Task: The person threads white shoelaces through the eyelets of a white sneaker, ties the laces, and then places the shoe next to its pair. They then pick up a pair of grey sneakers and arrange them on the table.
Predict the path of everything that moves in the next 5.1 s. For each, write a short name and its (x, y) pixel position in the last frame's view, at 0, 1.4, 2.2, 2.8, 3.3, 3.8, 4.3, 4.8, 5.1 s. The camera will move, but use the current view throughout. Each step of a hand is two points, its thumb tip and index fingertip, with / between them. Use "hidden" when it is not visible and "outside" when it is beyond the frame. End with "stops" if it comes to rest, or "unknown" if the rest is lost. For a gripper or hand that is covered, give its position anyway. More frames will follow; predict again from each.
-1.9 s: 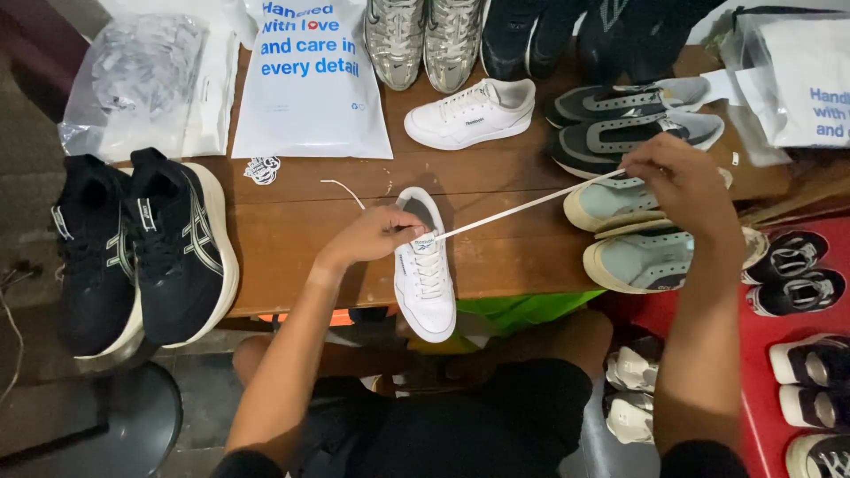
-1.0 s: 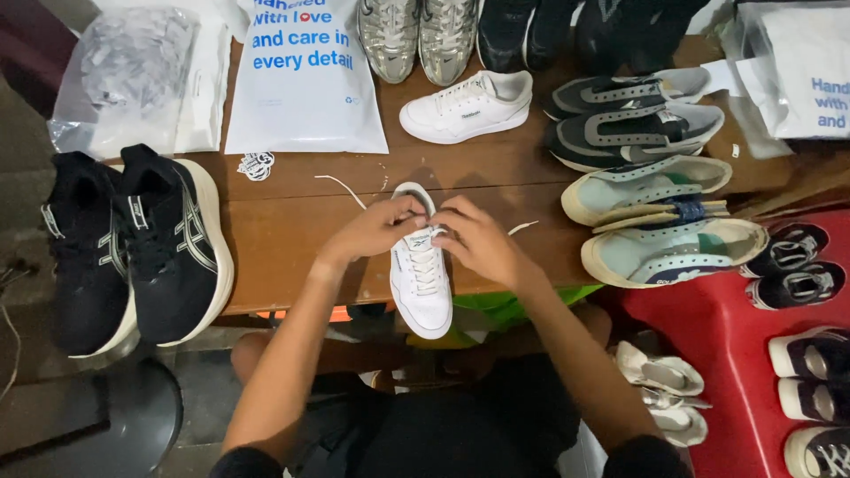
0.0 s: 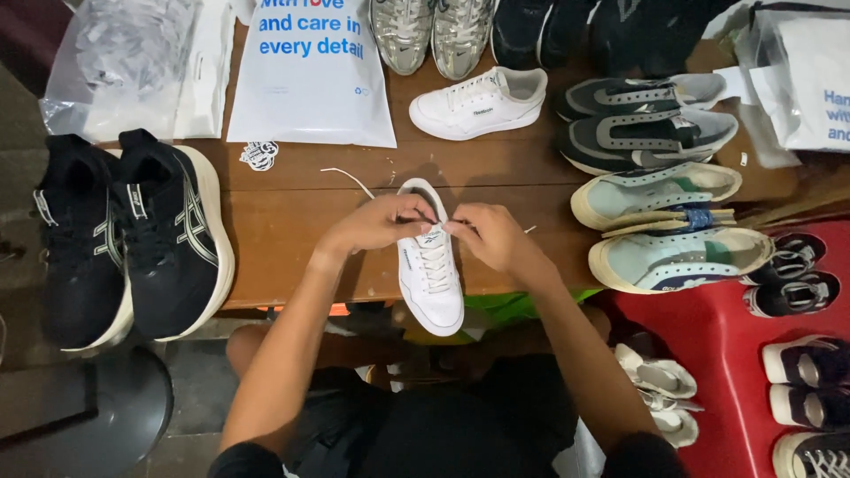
left hand: (428, 226)/(436, 219) (428, 232)/(426, 241) (407, 241)/(405, 240) (419, 255)/(414, 233) (393, 237)/(395, 237) (396, 254)/(391, 260) (417, 229)/(423, 221) (435, 233)/(436, 233) (439, 233)/(442, 234)
right hand: (448, 229)/(457, 229) (467, 230)/(468, 230) (447, 235)/(449, 233) (430, 236)/(431, 237) (448, 231)/(451, 233) (455, 231)/(456, 236) (465, 231)/(463, 231) (471, 231)/(471, 235) (477, 226)/(477, 230)

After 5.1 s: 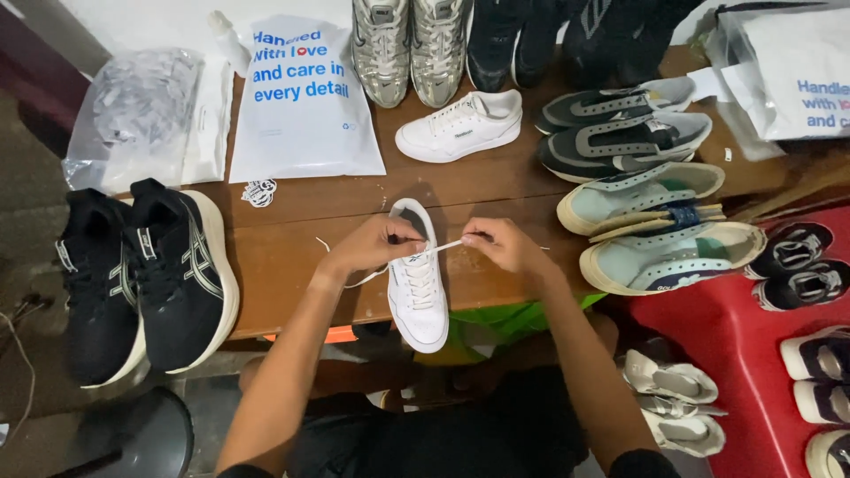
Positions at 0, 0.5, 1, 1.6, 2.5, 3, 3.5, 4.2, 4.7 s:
white shoelace: (432, 250) (445, 246) (458, 242) (452, 234) (436, 258) (440, 260) (437, 260) (435, 261) (441, 265)
left hand: (424, 250)/(428, 250) (423, 251)/(425, 251) (459, 233)/(467, 234) (435, 235)/(441, 240) (423, 245)/(430, 240) (424, 248)/(431, 241) (424, 251)/(430, 245) (425, 247)/(429, 243) (421, 244)/(423, 244)
right hand: (462, 240)/(463, 245) (587, 187)/(584, 187) (628, 175)/(612, 181) (508, 236)/(498, 236) (448, 244)/(449, 237) (444, 248)/(448, 244) (442, 247)/(443, 244) (440, 254)/(438, 250) (448, 244)/(446, 243)

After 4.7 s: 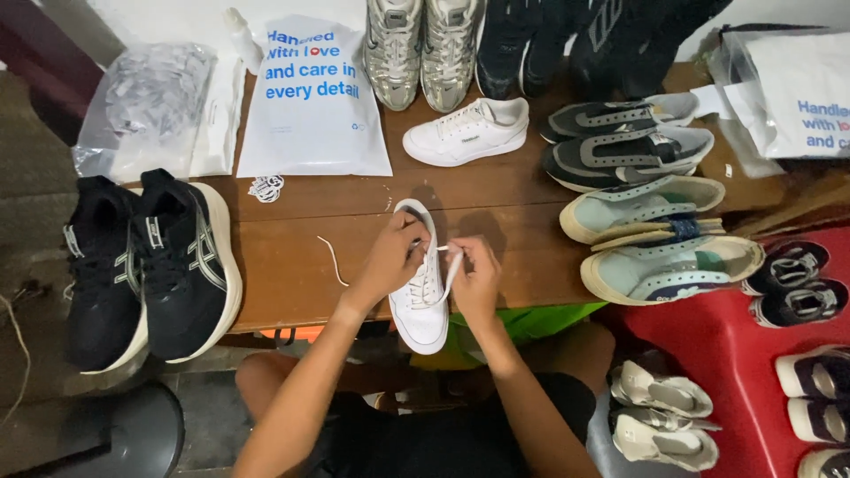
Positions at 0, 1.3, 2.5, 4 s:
white shoelace: (445, 266) (451, 251) (430, 257) (406, 241)
left hand: (426, 244)/(427, 244) (433, 244)/(432, 240) (435, 245)/(437, 239) (312, 235)/(315, 237)
right hand: (453, 245)/(450, 244) (509, 249)/(514, 238) (445, 250)/(431, 245) (456, 239)/(443, 231)

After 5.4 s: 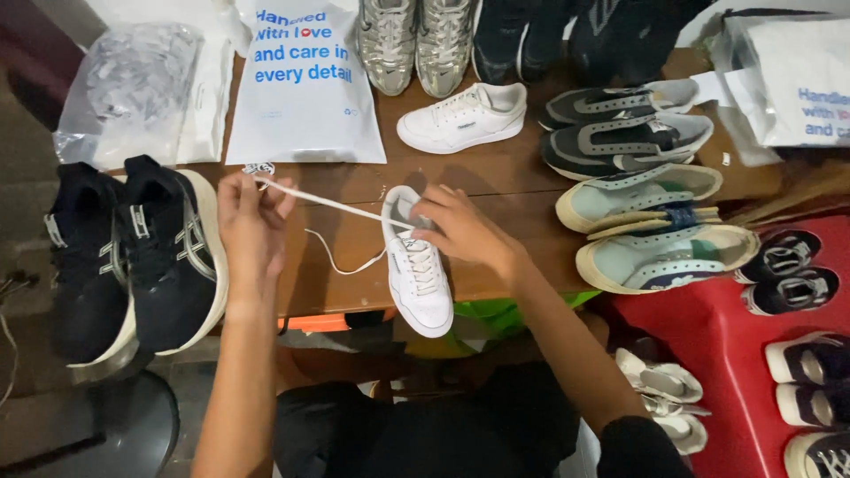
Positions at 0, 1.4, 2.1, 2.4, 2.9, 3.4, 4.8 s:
white sneaker: (417, 264) (420, 267) (422, 268) (421, 263) (419, 236) (431, 227) (426, 217)
white shoelace: (385, 220) (413, 234) (419, 239) (423, 250) (422, 223) (423, 222) (425, 261)
left hand: (246, 179)/(249, 179) (413, 231)/(426, 237) (417, 230)/(423, 232) (425, 230)/(428, 231) (403, 222)/(415, 213) (390, 214)/(402, 211) (391, 235)/(396, 208)
right hand: (416, 231)/(415, 221) (414, 201)/(411, 199) (424, 189)/(429, 164) (414, 306)/(449, 251) (453, 274)/(432, 209) (409, 249)/(417, 239) (444, 363)/(440, 367)

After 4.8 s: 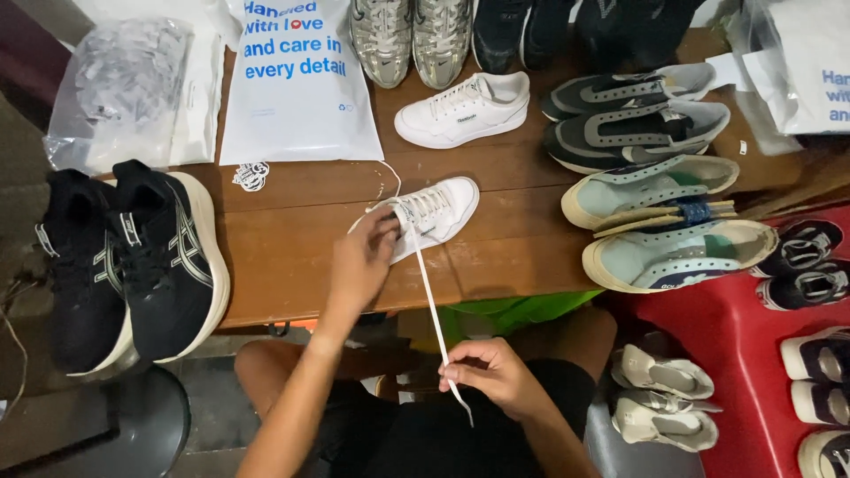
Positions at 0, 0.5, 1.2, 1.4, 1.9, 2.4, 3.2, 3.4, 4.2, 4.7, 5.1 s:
white shoelace: (422, 266) (428, 268) (425, 212) (421, 223) (423, 226) (422, 226) (424, 226) (423, 225) (425, 248) (424, 254) (424, 257)
left hand: (387, 238)/(392, 209) (422, 234)/(426, 221) (407, 191)/(409, 184) (408, 236)/(409, 233) (409, 239)/(411, 232) (410, 240)/(411, 235) (409, 240)/(411, 232) (401, 235)/(411, 232) (395, 234)/(401, 240) (380, 243)/(398, 241) (375, 244)/(386, 241)
right hand: (443, 371)/(439, 374) (450, 365)/(447, 371) (430, 226)/(431, 221) (424, 232)/(426, 229) (420, 233)/(417, 232) (424, 233)/(419, 232) (420, 236)/(416, 236) (418, 236)/(414, 237) (443, 293)/(442, 295) (450, 313)/(444, 307) (446, 310)/(441, 297)

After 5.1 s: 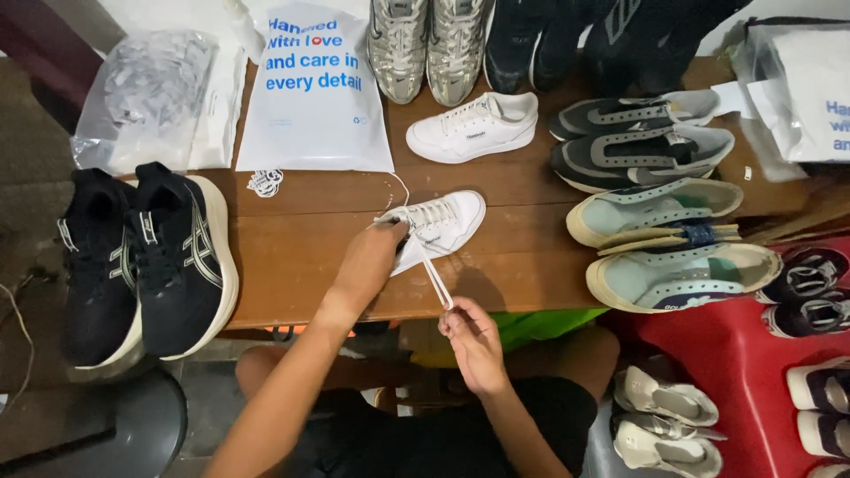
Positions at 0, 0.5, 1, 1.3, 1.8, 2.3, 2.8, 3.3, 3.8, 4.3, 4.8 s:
white shoelace: (430, 266) (427, 267) (429, 263) (445, 249) (433, 260) (432, 262) (444, 258) (439, 259) (432, 260) (425, 247) (421, 236)
left hand: (383, 251)/(393, 248) (389, 249)/(393, 265) (405, 244)/(410, 244) (405, 248)/(406, 251) (386, 249)/(397, 259) (406, 248)/(406, 244) (404, 247)/(413, 241) (409, 236)/(408, 235) (405, 223)/(405, 219) (397, 208)/(395, 196) (377, 197)/(381, 193)
right hand: (450, 319)/(446, 306) (444, 313)/(440, 311) (452, 312)/(447, 305) (493, 268)/(487, 260) (458, 302)/(451, 295) (454, 301)/(447, 296) (473, 280)/(466, 276) (463, 288)/(456, 284) (451, 298)/(448, 291) (443, 299)/(443, 291) (455, 271)/(453, 265)

